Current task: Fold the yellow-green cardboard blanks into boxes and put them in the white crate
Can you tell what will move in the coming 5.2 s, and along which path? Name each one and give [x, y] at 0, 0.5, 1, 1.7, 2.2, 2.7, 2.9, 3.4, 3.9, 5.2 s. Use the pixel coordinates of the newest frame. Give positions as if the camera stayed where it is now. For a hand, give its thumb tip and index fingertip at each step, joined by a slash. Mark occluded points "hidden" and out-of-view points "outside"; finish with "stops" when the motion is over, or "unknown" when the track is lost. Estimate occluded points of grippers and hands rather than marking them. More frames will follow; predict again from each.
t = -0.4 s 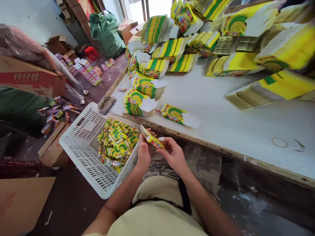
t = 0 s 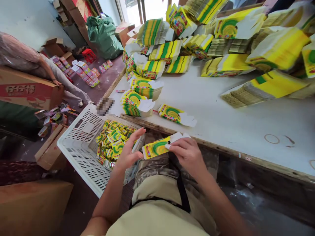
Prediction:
yellow-green cardboard box blank: [159, 147] [166, 152] [161, 148] [155, 143] hidden hidden hidden hidden hidden hidden
yellow-green cardboard box blank: [174, 114] [174, 114] [174, 114] [174, 114] [172, 113] [143, 139] [148, 141] [159, 141] [167, 152] [149, 144]
left hand: [147, 154]/[145, 130] [165, 163]/[166, 144] [156, 157]/[157, 142] [153, 151]/[150, 139] [146, 150]/[145, 143] [138, 136]/[147, 136] [140, 144]/[148, 139] [151, 147]/[143, 125] [168, 162]/[164, 142] [150, 152]/[147, 140]
right hand: [169, 148]/[165, 152] [162, 148]/[157, 142] [165, 149]/[160, 136] [160, 149]/[163, 132] [179, 121]/[180, 114] [149, 161]/[153, 147] [151, 154]/[155, 142] [167, 143]/[163, 144] [160, 146]/[155, 137] [158, 148]/[160, 132]

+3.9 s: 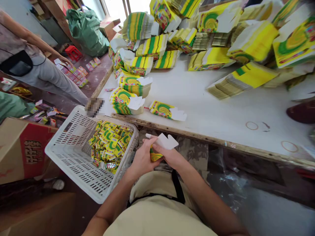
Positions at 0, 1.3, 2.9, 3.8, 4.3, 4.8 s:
yellow-green cardboard box blank: [158, 149] [141, 142] hidden hidden hidden hidden
yellow-green cardboard box blank: [164, 110] [164, 110] [132, 153] [145, 148] [146, 149] [122, 144]
left hand: [161, 158]/[156, 139] [144, 149]/[139, 138] [128, 155]/[136, 139] [134, 147]/[144, 144] [151, 160]/[145, 142] [128, 150]/[119, 135]
right hand: [152, 144]/[147, 135] [150, 145]/[152, 129] unknown

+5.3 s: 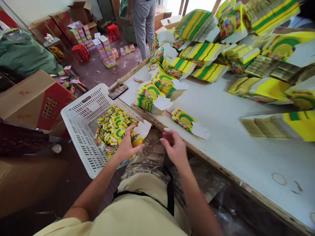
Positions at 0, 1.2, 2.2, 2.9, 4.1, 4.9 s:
yellow-green cardboard box blank: [139, 135] [149, 147] hidden hidden hidden hidden
yellow-green cardboard box blank: [187, 122] [187, 122] [186, 118] [182, 117] [165, 138] [167, 139]
left hand: [143, 143]/[136, 127] [149, 155]/[149, 142] [126, 136]/[119, 124] [177, 163]/[179, 151] [163, 134]/[174, 131] [156, 133]/[166, 130]
right hand: [164, 136]/[165, 131] [153, 151]/[150, 141] [188, 127]/[192, 121] [187, 125]/[191, 120] [164, 149]/[168, 150] [167, 149]/[168, 145]

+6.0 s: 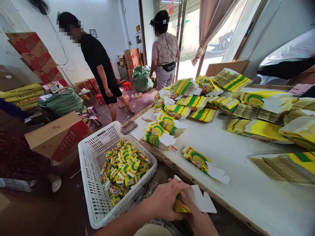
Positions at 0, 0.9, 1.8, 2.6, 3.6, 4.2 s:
yellow-green cardboard box blank: [190, 200] [175, 190] hidden hidden hidden hidden
yellow-green cardboard box blank: [201, 162] [201, 162] [199, 157] [161, 176] [185, 196] [178, 194]
left hand: [189, 222]/[188, 189] [177, 207]/[176, 184] [159, 188]/[160, 177] [164, 169]/[165, 169] [185, 218]/[182, 183] [179, 214]/[179, 188]

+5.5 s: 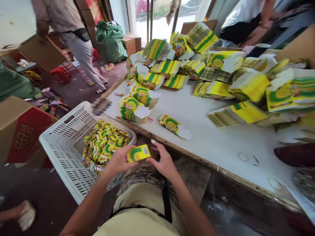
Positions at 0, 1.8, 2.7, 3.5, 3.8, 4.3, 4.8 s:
yellow-green cardboard box blank: [173, 126] [181, 120] [135, 143] [146, 148] [149, 147] [146, 160] [149, 159]
right hand: [151, 154]/[154, 142] [174, 129]/[193, 126] [144, 160]/[149, 149] [149, 158]/[149, 160] [152, 156]/[151, 158] [151, 163]/[145, 166] [145, 156]/[141, 148]

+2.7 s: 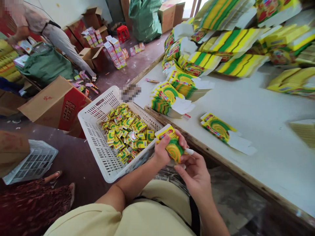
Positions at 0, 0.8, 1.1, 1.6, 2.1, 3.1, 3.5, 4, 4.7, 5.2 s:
yellow-green cardboard box blank: [171, 144] [183, 152] [187, 152] [179, 165] [182, 164] [175, 155] [176, 155] [139, 133] stops
yellow-green cardboard box blank: [223, 130] [223, 130] [223, 130] [223, 130] [223, 130] [223, 130] [223, 130] [223, 130] [215, 123] [222, 123]
left hand: [168, 135]/[178, 137] [172, 142]/[175, 150] [181, 148]/[181, 152] [173, 178]/[182, 154] [175, 172]/[182, 150] [174, 162]/[176, 149] [173, 161]/[175, 149] [143, 141]/[136, 128] [159, 152]/[160, 144] [166, 157]/[169, 150]
right hand: [177, 164]/[185, 152] [182, 163]/[182, 164] [187, 161]/[184, 163] [184, 168]/[176, 169] [177, 158]/[170, 146] [177, 165]/[172, 155] [172, 165]/[173, 149] [206, 136]/[209, 125] [215, 135]/[219, 127] [226, 133]/[237, 127]

